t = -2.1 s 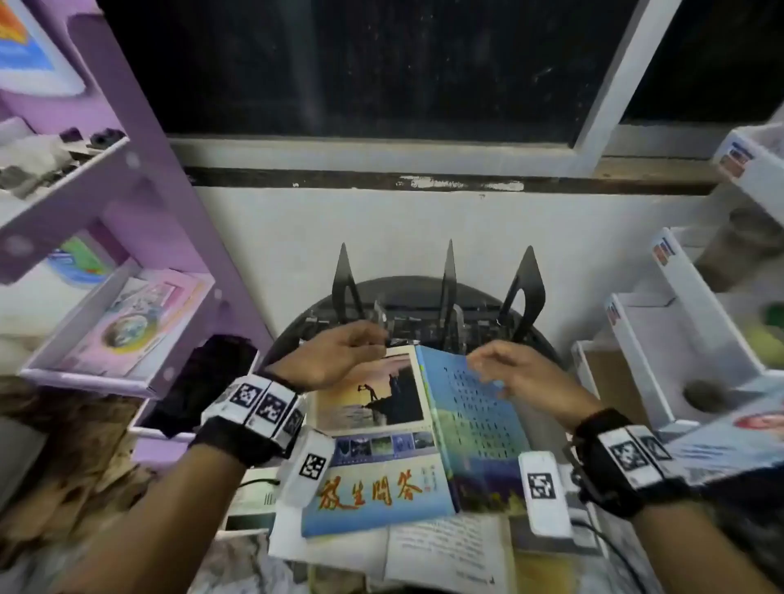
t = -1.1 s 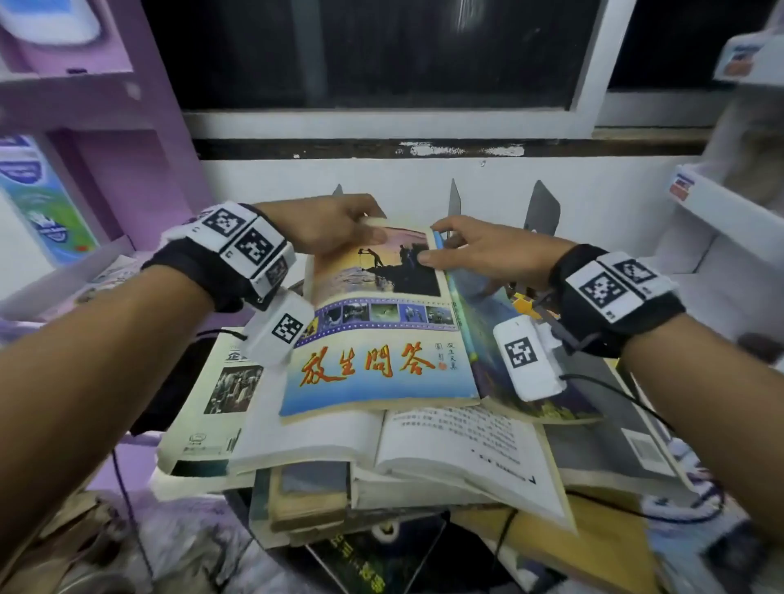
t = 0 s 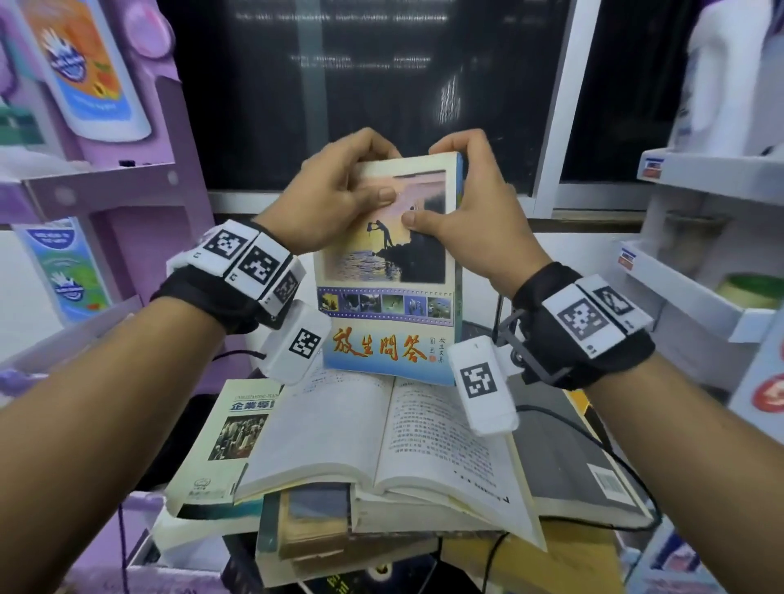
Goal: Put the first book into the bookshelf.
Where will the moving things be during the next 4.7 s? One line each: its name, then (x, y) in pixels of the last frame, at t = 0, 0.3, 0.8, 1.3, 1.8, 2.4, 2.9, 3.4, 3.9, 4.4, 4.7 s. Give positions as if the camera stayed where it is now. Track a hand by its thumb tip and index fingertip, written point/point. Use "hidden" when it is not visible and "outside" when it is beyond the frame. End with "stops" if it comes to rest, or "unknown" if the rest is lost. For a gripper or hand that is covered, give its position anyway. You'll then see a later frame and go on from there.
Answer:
blue paperback with sunset cover: (392, 269) (394, 261) (391, 256) (376, 262) (370, 266) (393, 246) (360, 266) (344, 284) (335, 293) stops
left hand: (401, 190)/(402, 167) (395, 195)/(391, 150) (367, 208)/(357, 195) (349, 213)/(338, 182) (345, 206)/(339, 188) (317, 254)/(317, 249) (336, 275)/(343, 269) (335, 278)/(344, 267) stops
right hand: (401, 216)/(435, 159) (400, 210)/(424, 149) (417, 193)/(452, 138) (391, 204)/(393, 147) (386, 221)/(385, 159) (405, 212)/(417, 171) (368, 241)/(373, 205) (340, 257)/(335, 225) (339, 288)/(330, 263) (334, 290)/(336, 263) (334, 285)/(335, 257)

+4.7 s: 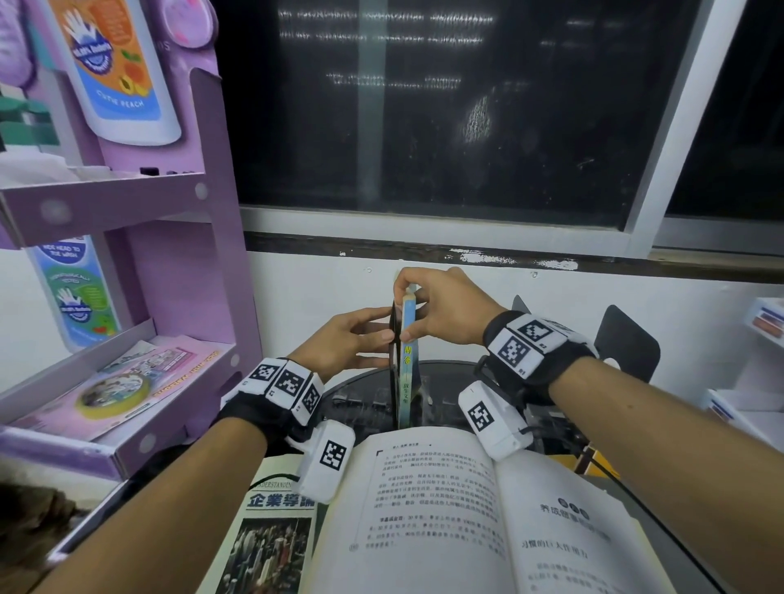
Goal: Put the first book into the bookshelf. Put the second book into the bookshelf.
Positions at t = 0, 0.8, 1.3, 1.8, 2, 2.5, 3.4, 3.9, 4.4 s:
blue paperback with sunset cover: (407, 359) (400, 359) (403, 359) (420, 379) (420, 379) (420, 379) (420, 379) hidden hidden
pale yellow paperback: (488, 517) (488, 517) (488, 517) (488, 517) (488, 517) (479, 522) (486, 499) (510, 414) (498, 365)
left hand: (392, 332)/(401, 311) (389, 343)/(401, 317) (382, 357)/(380, 326) (376, 403)/(378, 398) (388, 437)/(385, 439) (462, 512)/(406, 502) (400, 458)/(377, 366) (441, 347)/(402, 242) (463, 350)/(417, 252)
right hand: (395, 342)/(399, 305) (388, 356)/(379, 317) (396, 354)/(385, 304) (449, 398)/(442, 356) (486, 444)/(483, 410) (569, 536)/(563, 496) (585, 500)/(587, 447) (617, 391)/(629, 313) (613, 330)/(653, 268)

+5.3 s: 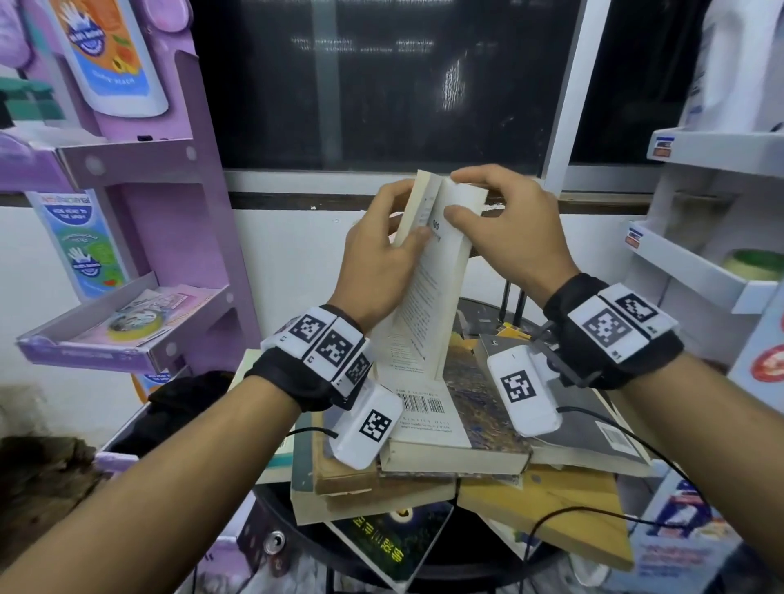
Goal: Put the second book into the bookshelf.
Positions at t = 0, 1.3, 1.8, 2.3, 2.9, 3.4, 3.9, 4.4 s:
pale yellow paperback: (426, 276) (383, 258) (379, 285) (377, 270) (399, 254) (448, 243) (421, 237) (385, 254)
left hand: (429, 219)/(420, 181) (342, 202)/(346, 183) (325, 200)/(354, 191) (328, 183)/(355, 181) (348, 168)/(364, 160) (340, 222)/(345, 209) (360, 232)/(361, 225) (357, 235)/(355, 227)
right hand: (450, 197)/(454, 171) (399, 236)/(442, 160) (410, 229)/(405, 174) (391, 224)/(383, 165) (414, 201)/(397, 137) (459, 192)/(450, 155) (433, 200)/(428, 179) (384, 220)/(380, 209)

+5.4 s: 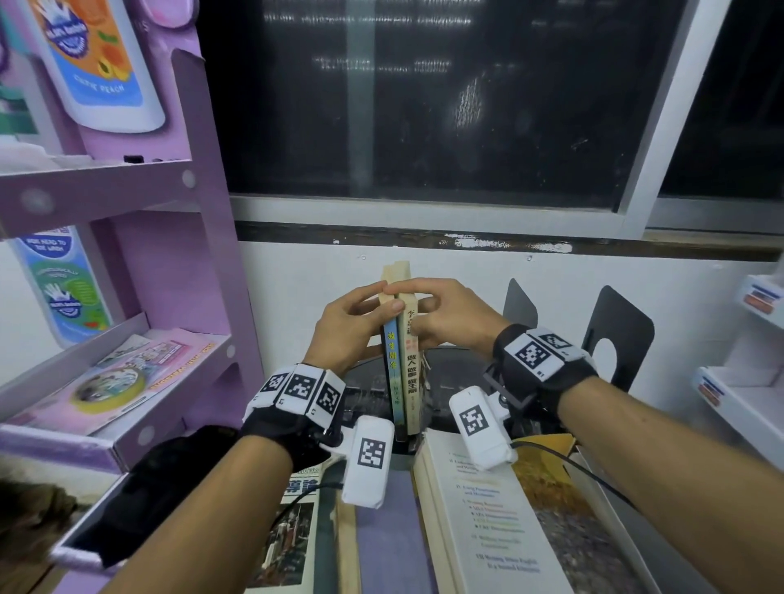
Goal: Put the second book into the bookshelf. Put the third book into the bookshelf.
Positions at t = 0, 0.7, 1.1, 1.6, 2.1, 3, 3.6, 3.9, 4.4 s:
blue paperback with sunset cover: (393, 361) (393, 363) (393, 364) (393, 362) (395, 366) (448, 423) stops
pale yellow paperback: (410, 355) (410, 357) (409, 361) (410, 359) (412, 363) (482, 425) stops
thick book with white and yellow painted cover: (521, 517) (521, 517) (521, 517) (521, 517) (521, 517) (521, 517) (521, 517) (521, 517) (499, 503)
left hand: (400, 298)/(394, 279) (401, 302)/(393, 282) (400, 300)/(391, 282) (400, 302)/(393, 284) (402, 299)/(394, 285) (388, 316)/(371, 299) (460, 400)/(437, 391) (487, 459)/(468, 460) (493, 555)/(509, 528)
right hand: (414, 328)/(384, 294) (401, 345)/(385, 284) (403, 345)/(392, 292) (404, 343)/(396, 296) (407, 347)/(407, 291) (432, 350)/(439, 309) (527, 458)/(515, 419) (555, 507)/(545, 444) (554, 528)/(553, 487)

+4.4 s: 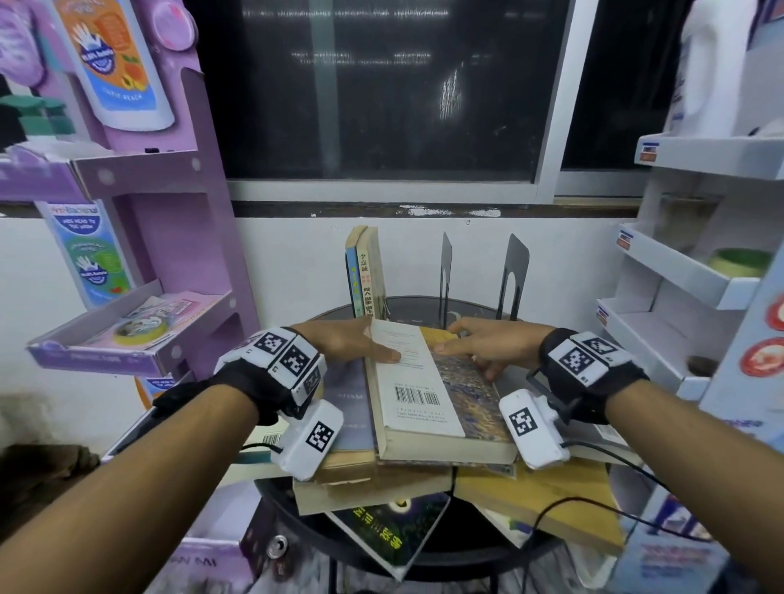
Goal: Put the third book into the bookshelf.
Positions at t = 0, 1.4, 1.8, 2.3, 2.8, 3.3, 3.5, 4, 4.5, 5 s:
thick book with white and yellow painted cover: (435, 389) (436, 365) (434, 357) (430, 343) (442, 293) (432, 284) (424, 289) (420, 294) (424, 303) (436, 302)
left hand: (396, 360)/(408, 350) (395, 339)/(385, 281) (396, 323)/(386, 267) (388, 297)/(391, 263) (400, 272)/(413, 285) (386, 261)/(400, 279) (382, 265)/(398, 280) (378, 269)/(395, 275) (388, 272)/(405, 286) (383, 256)/(384, 252)
right hand: (433, 348)/(445, 342) (448, 345)/(460, 303) (446, 332)/(449, 311) (442, 295)/(489, 250) (442, 248)/(514, 199) (447, 217)/(486, 159) (433, 233)/(459, 182) (429, 273)/(442, 192) (432, 243)/(447, 199) (432, 237)/(449, 200)

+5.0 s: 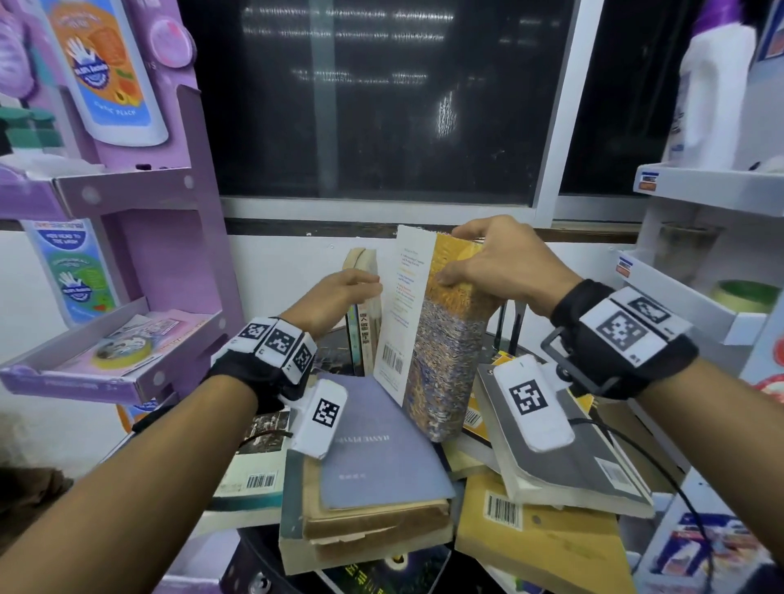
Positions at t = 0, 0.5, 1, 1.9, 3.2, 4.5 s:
thick book with white and yellow painted cover: (435, 331) (423, 303) (405, 293) (392, 302) (380, 310) (379, 311)
left hand: (382, 285)/(382, 279) (362, 262)/(359, 248) (362, 266)/(364, 255) (369, 270)/(372, 259) (364, 270)/(366, 262) (362, 270)/(364, 265)
right hand: (435, 270)/(452, 230) (417, 253)/(434, 225) (405, 249)/(423, 235) (385, 261)/(398, 254) (357, 283)/(382, 253) (367, 311)/(375, 266)

